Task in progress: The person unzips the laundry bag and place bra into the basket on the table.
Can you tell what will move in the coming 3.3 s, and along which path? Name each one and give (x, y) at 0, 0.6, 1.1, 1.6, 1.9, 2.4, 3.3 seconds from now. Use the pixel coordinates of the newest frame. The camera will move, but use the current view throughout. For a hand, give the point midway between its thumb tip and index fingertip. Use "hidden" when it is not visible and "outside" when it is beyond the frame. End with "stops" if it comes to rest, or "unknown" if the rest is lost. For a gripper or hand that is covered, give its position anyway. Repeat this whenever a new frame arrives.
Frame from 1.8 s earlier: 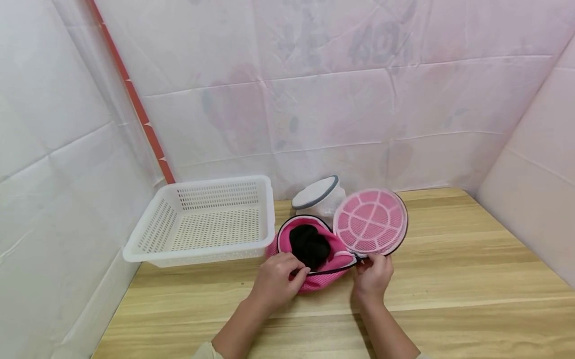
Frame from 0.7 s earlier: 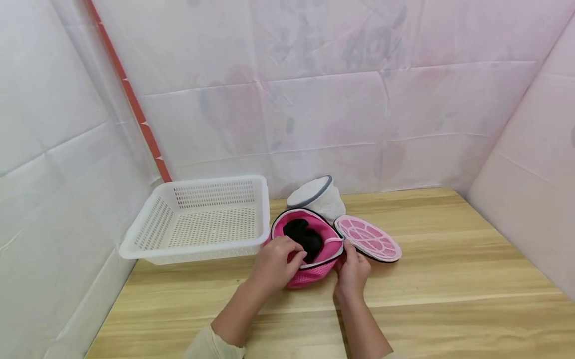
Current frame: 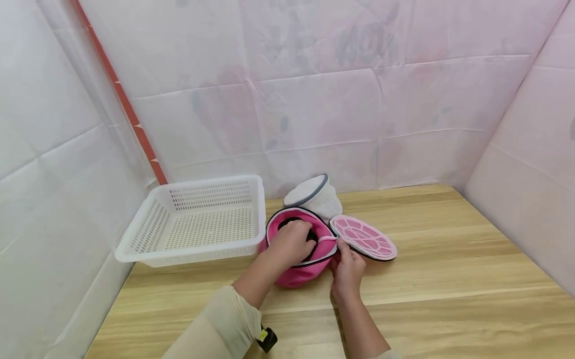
rolled black garment: (311, 237) (313, 240) (313, 239) (314, 238) (313, 240) (310, 230) (282, 200)
left hand: (320, 241) (322, 247) (321, 244) (326, 241) (326, 245) (326, 235) (300, 201)

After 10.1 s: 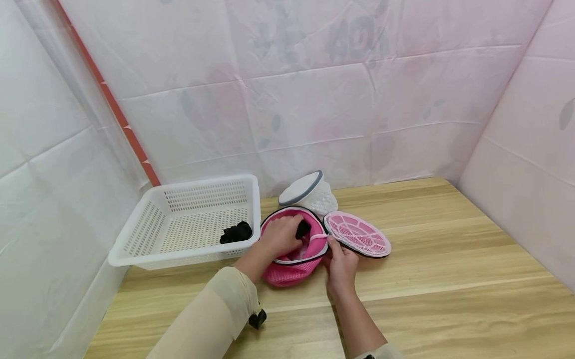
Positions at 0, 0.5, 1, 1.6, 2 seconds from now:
crumpled black garment: (303, 228) (306, 220) (309, 215) (313, 208) (296, 198)
left hand: (310, 236) (315, 226) (318, 220) (324, 212) (307, 201)

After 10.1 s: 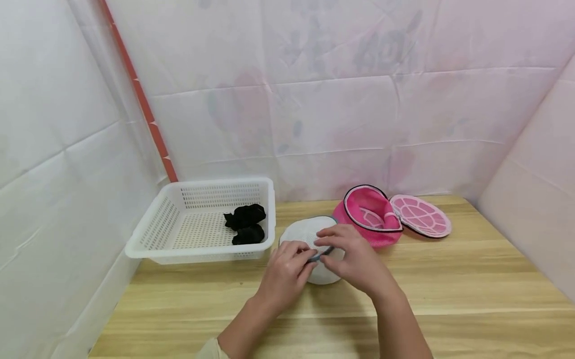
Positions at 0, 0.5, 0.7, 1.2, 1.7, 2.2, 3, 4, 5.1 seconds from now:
white mesh laundry bag with gray zipper: (314, 248) (314, 250) (315, 250) (323, 257) (316, 259) (314, 261) (318, 260) (314, 258) (312, 248)
left hand: (326, 262) (323, 259) (320, 259) (305, 253) (308, 247) (314, 249) (300, 243) (319, 234) (308, 222)
right hand: (328, 253) (332, 258) (338, 254) (346, 248) (335, 245) (323, 249) (337, 241) (324, 239) (313, 223)

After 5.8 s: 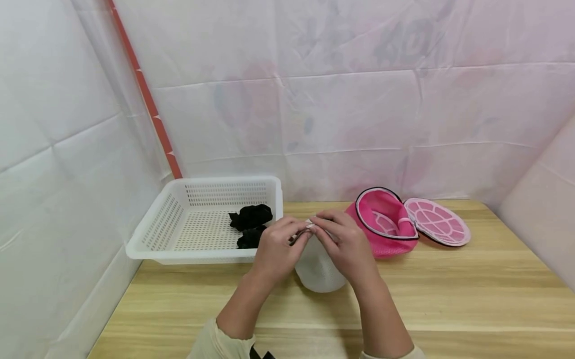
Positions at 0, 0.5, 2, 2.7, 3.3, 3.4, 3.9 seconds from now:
right hand: (321, 228) (319, 229) (327, 225) (320, 227) (328, 223) (330, 222) (335, 219)

